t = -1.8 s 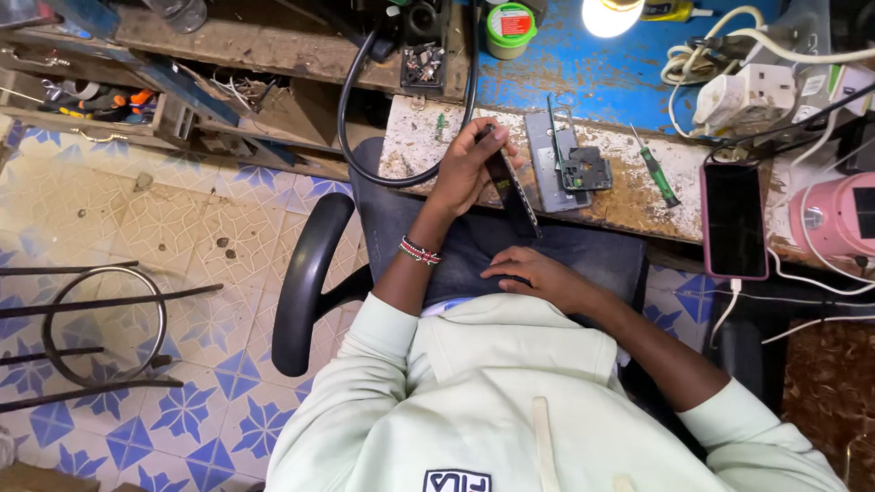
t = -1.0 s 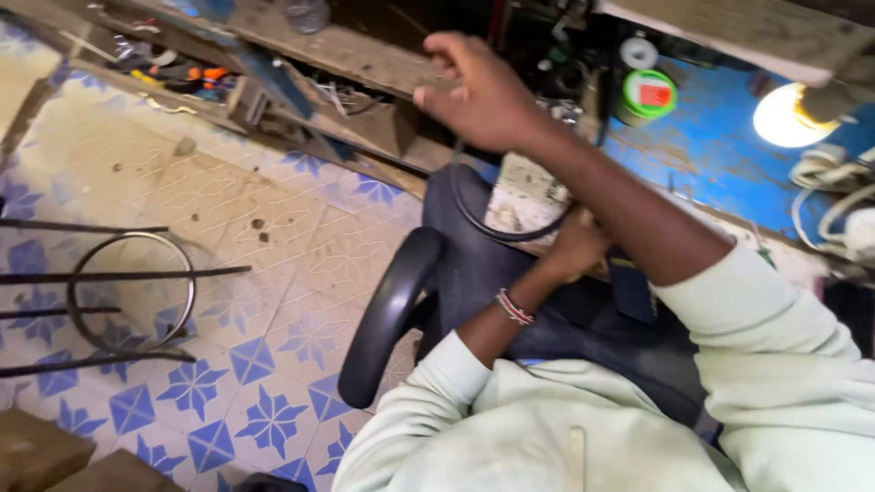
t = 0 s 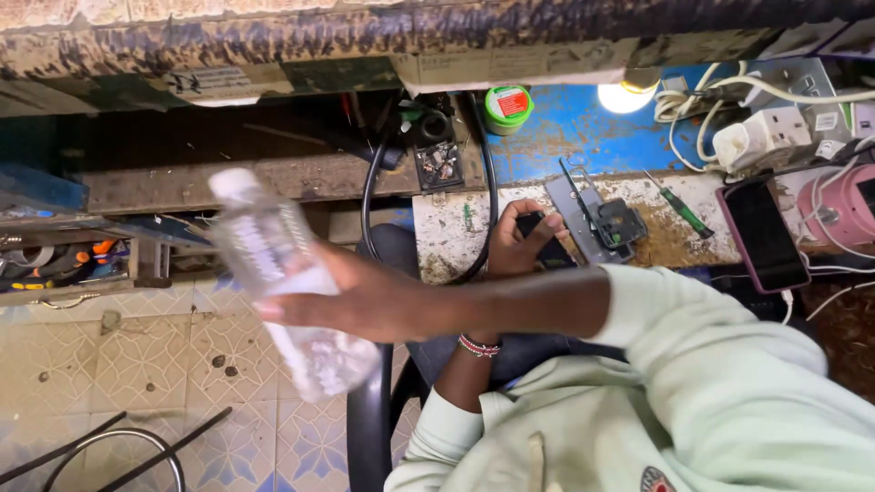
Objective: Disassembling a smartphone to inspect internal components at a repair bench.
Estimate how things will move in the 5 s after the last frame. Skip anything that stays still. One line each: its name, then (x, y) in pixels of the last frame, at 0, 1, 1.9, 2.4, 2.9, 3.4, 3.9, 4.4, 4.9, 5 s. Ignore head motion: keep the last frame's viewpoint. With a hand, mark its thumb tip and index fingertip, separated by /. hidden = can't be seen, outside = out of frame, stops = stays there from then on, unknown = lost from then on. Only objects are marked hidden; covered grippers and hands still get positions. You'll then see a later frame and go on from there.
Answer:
black smartphone with back cover removed: (547, 246) (552, 258) (546, 268) (551, 268) (553, 267) (555, 266) (563, 263) (566, 261) (566, 276) (566, 275)
clear plastic bottle: (294, 284) (605, 248) (615, 254) (619, 260) (664, 262) (679, 272) (682, 257) (667, 196) (557, 123) (557, 117)
left hand: (559, 216)/(541, 212) (545, 222)/(543, 203) stops
right hand: (273, 323)/(267, 290) (637, 229)/(597, 228) (644, 237)/(608, 227) (645, 236)/(607, 227) (683, 224)/(659, 213) (693, 246)/(667, 230) (705, 219)/(645, 224) (674, 157)/(628, 164) (549, 86)/(556, 74) (547, 75)/(570, 57)

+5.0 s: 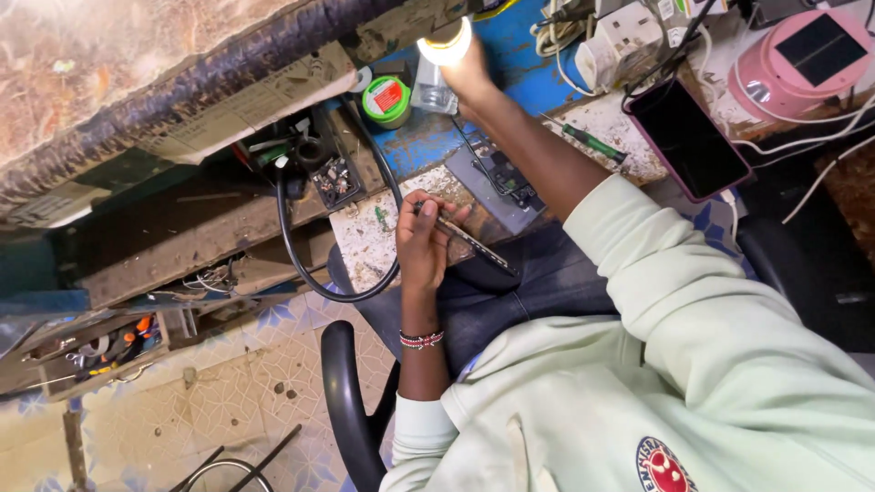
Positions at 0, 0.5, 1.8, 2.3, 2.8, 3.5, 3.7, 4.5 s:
clear plastic bottle: (436, 85) hidden (435, 79) (458, 62) (479, 47) (424, 112) (425, 112) (442, 113)
right hand: (416, 46)/(435, 18) (441, 19)/outside (458, 3)/(461, 2) unknown

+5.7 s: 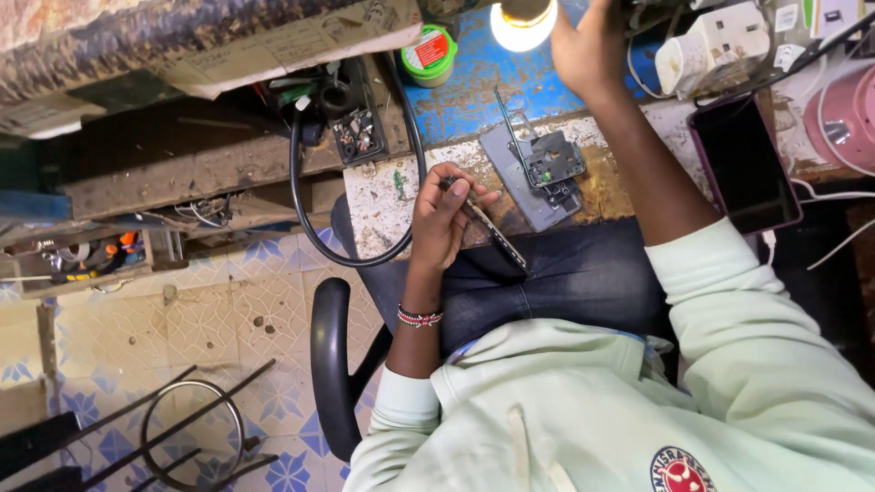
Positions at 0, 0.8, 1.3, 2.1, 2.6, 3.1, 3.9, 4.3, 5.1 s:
black smartphone with back cover removed: (488, 227) (476, 224) (487, 262) (488, 271) (489, 271) (489, 271) (463, 317) (462, 309) (470, 309)
left hand: (464, 186)/(460, 179) (458, 179)/(455, 172) (475, 217)/(461, 206) (479, 236)/(455, 226) (479, 235)/(457, 224) (477, 236)/(456, 225) (424, 334)/(412, 265) (421, 336)/(443, 230) (446, 330)/(471, 232)
right hand: (557, 4)/outside (510, 265)/(509, 215) (515, 251)/(513, 245) (516, 259)/(521, 249) (518, 260)/(523, 249) (519, 259)/(523, 248) (500, 369)/(498, 283) (507, 373)/(501, 285) (517, 363)/(502, 284)

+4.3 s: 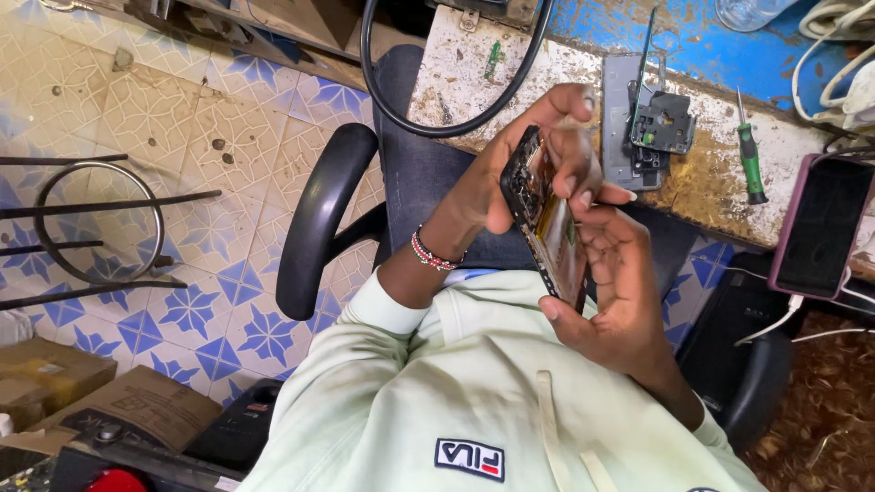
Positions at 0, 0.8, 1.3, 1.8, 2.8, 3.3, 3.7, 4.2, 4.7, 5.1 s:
black smartphone with back cover removed: (545, 219) (549, 223) (595, 182) (597, 184) (583, 193) (573, 191) (579, 196) stops
left hand: (497, 223)/(591, 116) (523, 231)/(614, 137) (566, 173)/(623, 78) (569, 143)/(625, 93) (556, 108)/(594, 93) (537, 84)/(584, 104) (544, 97)/(602, 107) (549, 107)/(603, 110) (553, 111)/(603, 111) (555, 114)/(602, 112)
right hand: (549, 305)/(587, 217) (566, 301)/(583, 217) (572, 242)/(653, 196) (572, 236)/(651, 196) (633, 238)/(567, 194) (603, 245)/(564, 183) (586, 238)/(567, 193) (584, 256)/(567, 195) stops

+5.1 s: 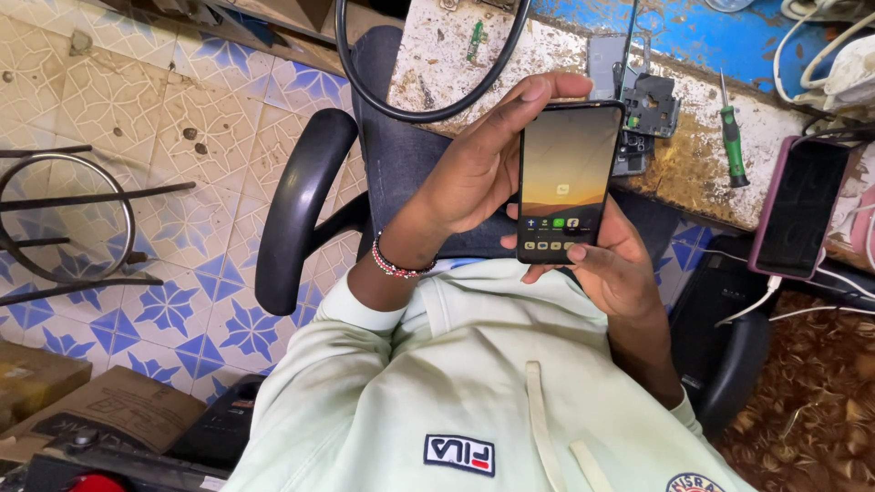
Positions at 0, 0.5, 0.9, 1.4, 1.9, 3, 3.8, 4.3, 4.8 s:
black smartphone with back cover removed: (566, 182) (564, 180) (565, 179) (574, 188) (569, 194) (528, 278) (540, 315) stops
left hand: (541, 93)/(590, 92) (542, 91)/(588, 90) (557, 102)/(583, 87) (588, 158)/(588, 84) (564, 167)/(560, 107) (480, 241)/(559, 201) (527, 296)/(608, 277) (535, 305)/(642, 266) (544, 313)/(644, 289)
right hand: (569, 247)/(553, 179) (571, 254)/(547, 186) (571, 248)/(558, 179) (567, 240)/(588, 181) (558, 259)/(584, 188) (638, 286)/(697, 242) (603, 278)/(576, 263) (597, 287)/(578, 265) (607, 296)/(582, 273)

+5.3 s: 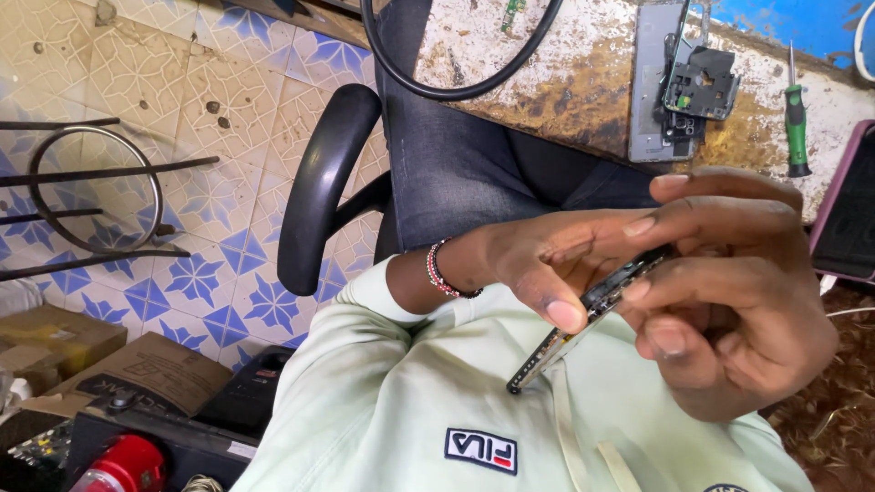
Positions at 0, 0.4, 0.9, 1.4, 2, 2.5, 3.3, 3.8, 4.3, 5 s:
black smartphone with back cover removed: (582, 321) (581, 318) (577, 340) (582, 323) (594, 320) (592, 318) (581, 311) (570, 307) (564, 262) (602, 222)
left hand: (578, 323)/(693, 289) (572, 322)/(714, 255) (571, 314)/(705, 254) (585, 283)/(680, 236) (600, 281)/(691, 218) (597, 312)/(724, 207) (580, 302)/(698, 233) (579, 264)/(685, 196) (560, 200)/(622, 138) (584, 219)/(608, 113)
right hand: (674, 327)/(638, 284) (696, 339)/(644, 271) (694, 344)/(641, 288) (672, 315)/(650, 269) (683, 313)/(672, 276) (656, 321)/(672, 285) (658, 309)/(660, 276) (672, 300)/(651, 265) (702, 273)/(727, 179) (574, 270)/(680, 136)

